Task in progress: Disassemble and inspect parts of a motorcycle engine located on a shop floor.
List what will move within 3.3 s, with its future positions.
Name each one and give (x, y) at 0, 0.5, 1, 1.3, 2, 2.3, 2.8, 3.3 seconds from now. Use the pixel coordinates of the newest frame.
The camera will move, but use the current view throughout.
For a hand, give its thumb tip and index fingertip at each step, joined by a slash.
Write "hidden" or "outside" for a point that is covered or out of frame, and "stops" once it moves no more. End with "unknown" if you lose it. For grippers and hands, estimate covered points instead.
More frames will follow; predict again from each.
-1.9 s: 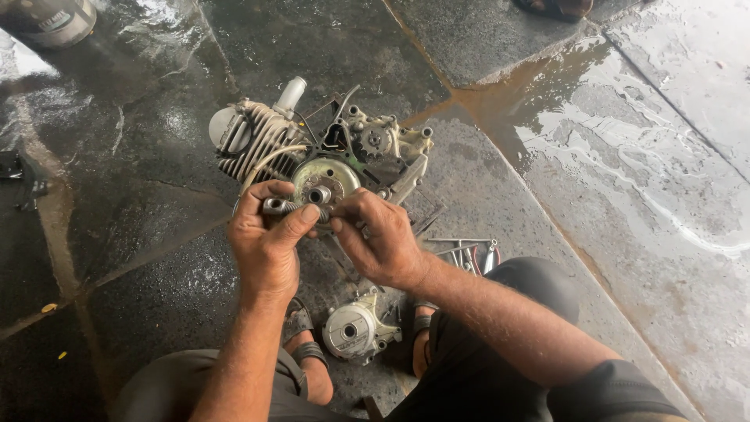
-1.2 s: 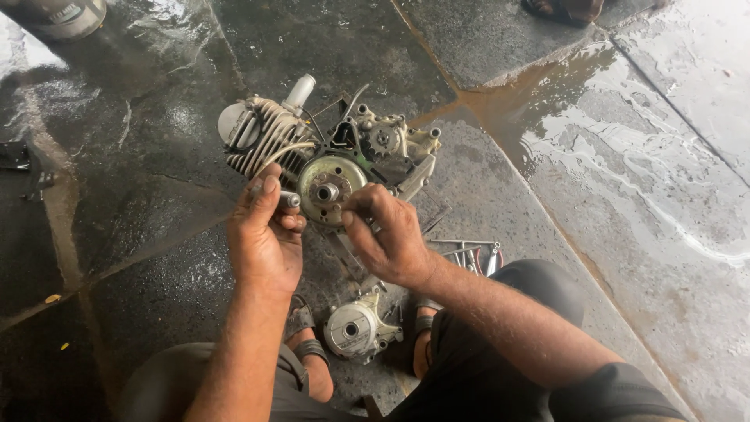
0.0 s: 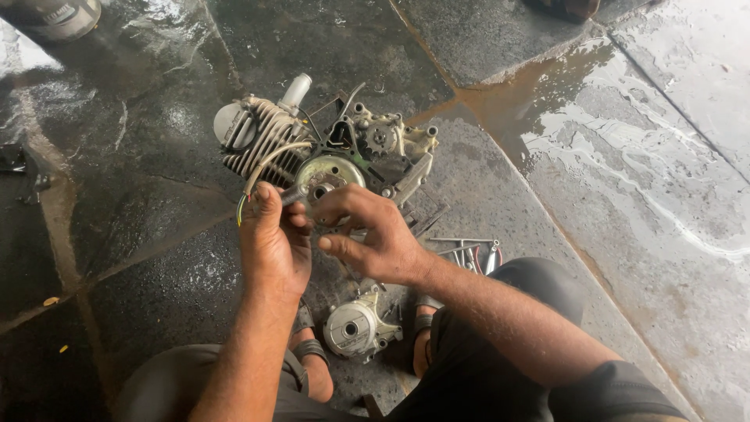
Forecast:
threaded metal flywheel puller: (289, 196) (277, 214) (285, 212) (285, 212) (315, 217) (316, 220) (378, 157) (422, 144)
left hand: (259, 191)/(279, 193) (225, 191)/(275, 211) (265, 194)/(271, 208) (285, 199)/(277, 205) (335, 211)/(311, 213) (349, 216)/(321, 216) (319, 186)/(307, 169) (350, 203)/(334, 177)
right hand: (319, 251)/(314, 207) (317, 264)/(315, 239) (324, 237)/(320, 211) (327, 233)/(320, 216) (331, 242)/(320, 199) (324, 247)/(317, 202) (375, 180)/(369, 159) (420, 148)/(420, 127)

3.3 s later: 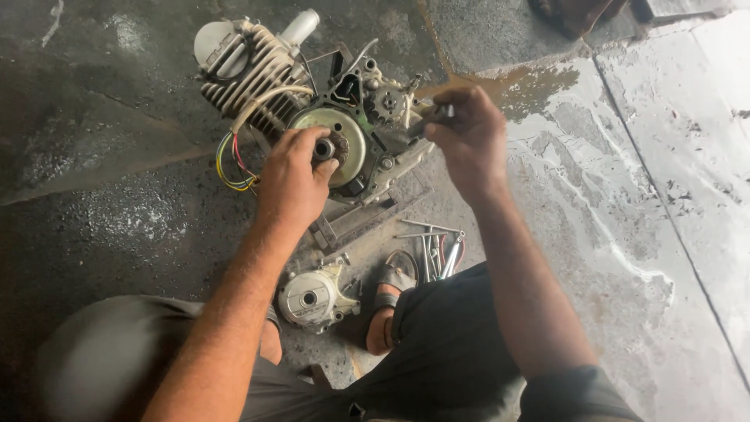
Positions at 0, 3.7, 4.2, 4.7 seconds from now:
threaded metal flywheel puller: (434, 118) (369, 114) stops
right hand: (431, 123)/(437, 100) (376, 116)/(360, 105) (368, 115)/(359, 104) (372, 109)/(365, 102)

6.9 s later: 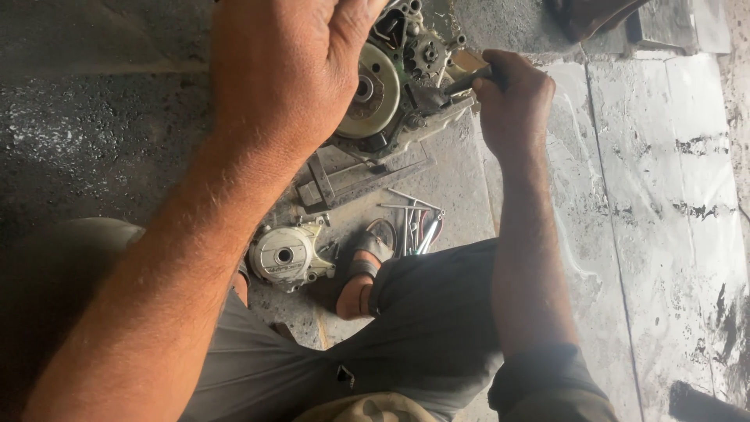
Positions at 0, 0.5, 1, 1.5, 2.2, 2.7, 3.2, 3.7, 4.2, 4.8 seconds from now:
threaded metal flywheel puller: (471, 80) (457, 90) (467, 85) (517, 92) (431, 86) (383, 94) (356, 98) hidden hidden hidden
thin steel rod: hidden hidden hidden outside (362, 1) (342, 1) outside outside outside (258, 94)
left hand: outside/(362, 0) outside outside (395, 7)/(367, 29) (391, 13)/(377, 25) (367, 14)/(347, 29) (342, 3)/(316, 14) outside outside/(300, 12) (265, 98)/(266, 101)
right hand: (481, 81)/(488, 53) (459, 92)/(459, 78) (473, 89)/(475, 70) (546, 84)/(530, 67) (442, 89)/(464, 67) (376, 103)/(376, 70) (351, 102)/(348, 74) (364, 97)/(362, 79) (352, 103)/(341, 61) (326, 100)/(323, 55)

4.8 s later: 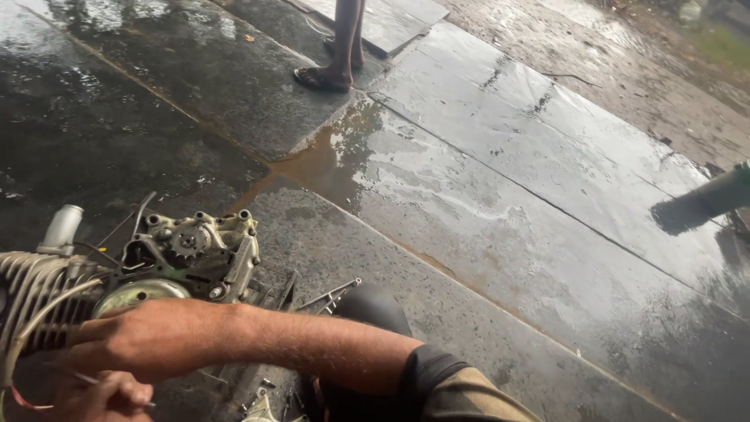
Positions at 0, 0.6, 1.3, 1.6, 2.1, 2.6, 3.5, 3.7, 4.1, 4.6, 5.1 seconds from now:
thin steel rod: (100, 383) hidden hidden hidden (123, 346) (127, 341) (134, 332) (113, 333) (116, 326) (121, 315) hidden
left hand: (107, 379)/(112, 378) (138, 379)/(153, 376) (141, 344)/(134, 340) (145, 339)/(141, 334) (152, 334)/(147, 331) (141, 331)/(145, 332) (161, 314)/(145, 306) (163, 318)/(137, 309) (167, 315)/(139, 305) (175, 308)/(146, 297) (164, 297)/(145, 294)
right hand: (93, 379)/(49, 365) (93, 387)/(66, 364) (103, 387)/(108, 349) (113, 376)/(76, 353) (117, 346)/(125, 333) (119, 366)/(84, 356) (147, 313)/(137, 315) (128, 336)/(154, 305) (97, 352)/(123, 317) (132, 341)/(156, 307) (132, 335)/(157, 309)

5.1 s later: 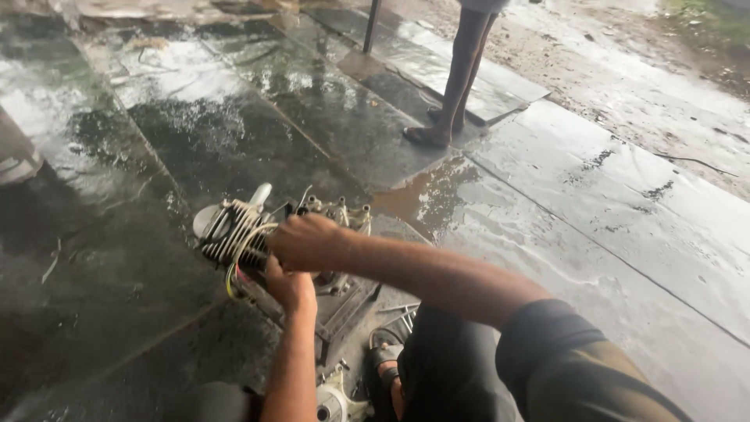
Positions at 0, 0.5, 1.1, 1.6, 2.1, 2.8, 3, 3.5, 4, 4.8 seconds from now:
threaded metal flywheel puller: hidden hidden hidden hidden hidden (280, 234) (282, 232) (272, 240) (262, 249) hidden
thin steel rod: hidden hidden (229, 233) (243, 227) (289, 194) (343, 157) (344, 153) (302, 194) (263, 241) (272, 242)
left hand: (301, 248)/(288, 244) (287, 250)/(279, 246) (260, 247)/(233, 217) (264, 254)/(231, 205) (257, 276)/(224, 216) (292, 242)/(272, 231) (290, 240)/(273, 228) (277, 254)/(257, 222) (275, 251)/(266, 242) (285, 255)/(276, 241)
right hand: (282, 263)/(301, 249) (277, 256)/(285, 257) (290, 264)/(275, 254) (273, 255)/(291, 240) (277, 263)/(264, 248) (358, 175)/(358, 171) (353, 178)/(349, 172) (299, 224)/(294, 220) (266, 260)/(262, 240) (276, 260)/(272, 243)

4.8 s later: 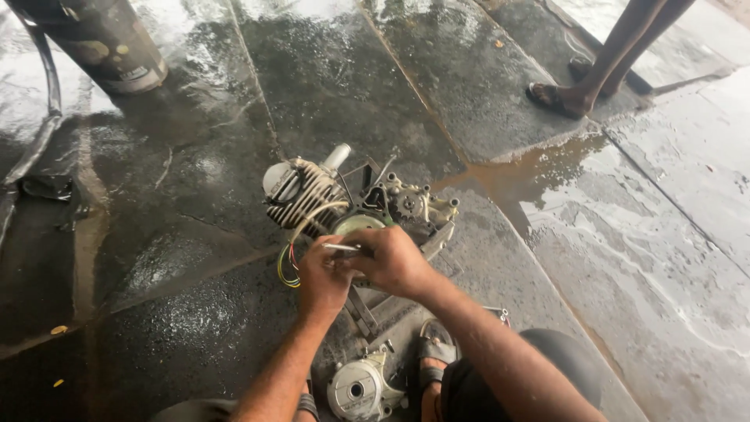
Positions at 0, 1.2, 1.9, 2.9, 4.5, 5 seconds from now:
thin steel rod: (345, 247) (341, 259) (337, 255) (343, 235) (317, 254) (307, 253)
right hand: (345, 268)/(344, 247) (345, 270)/(345, 249) (334, 269)/(344, 235) (342, 263)/(342, 243) (339, 270)/(320, 245) (322, 275)/(318, 252)

